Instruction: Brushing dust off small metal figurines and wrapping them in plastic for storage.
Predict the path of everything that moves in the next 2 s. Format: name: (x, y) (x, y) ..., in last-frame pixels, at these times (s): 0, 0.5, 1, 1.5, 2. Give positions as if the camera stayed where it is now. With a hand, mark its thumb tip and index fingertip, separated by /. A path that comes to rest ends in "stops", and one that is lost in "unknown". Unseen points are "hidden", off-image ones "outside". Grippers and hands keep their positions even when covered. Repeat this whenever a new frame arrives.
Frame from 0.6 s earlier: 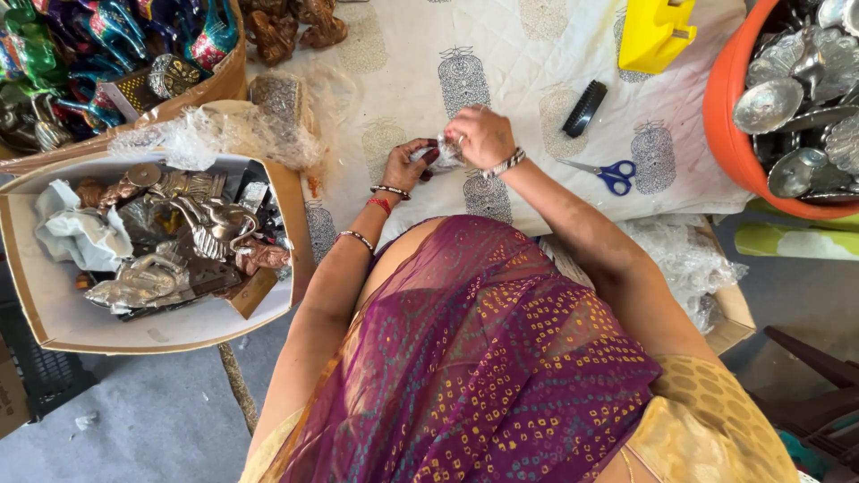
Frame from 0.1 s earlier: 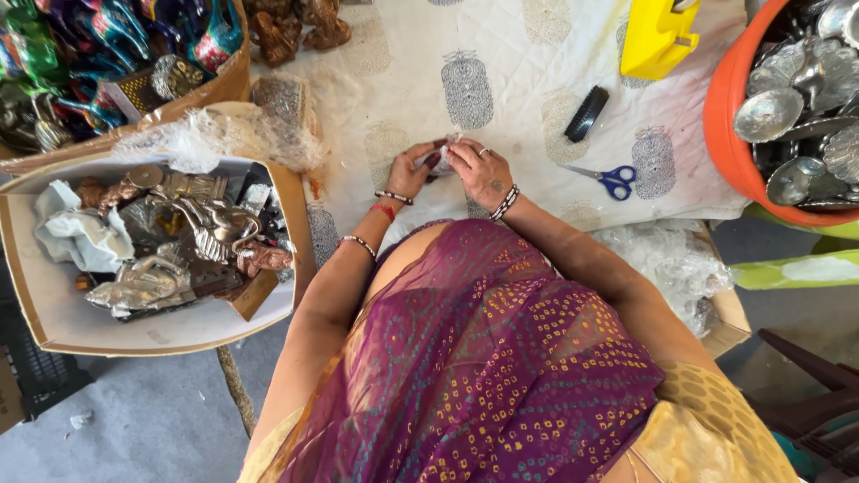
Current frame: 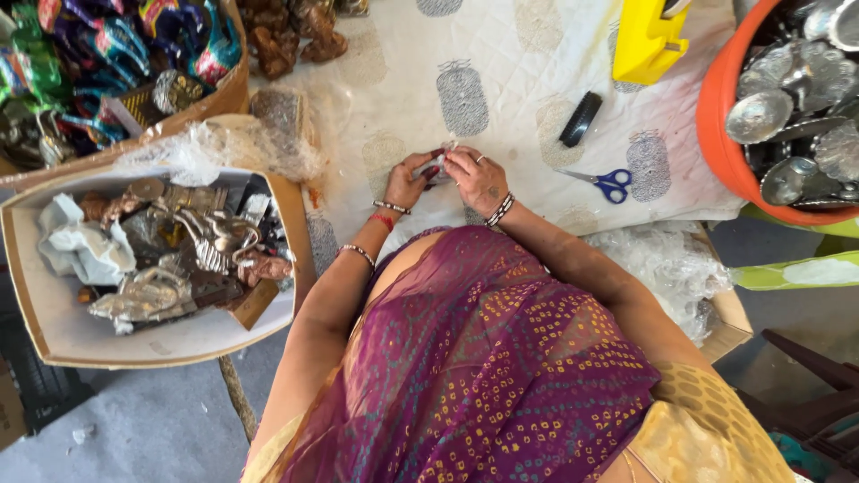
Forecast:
right hand: (450, 169)/(444, 159) (453, 167)/(448, 157) (638, 74)/(640, 66) (697, 28)/(703, 28) (690, 26)/(688, 25)

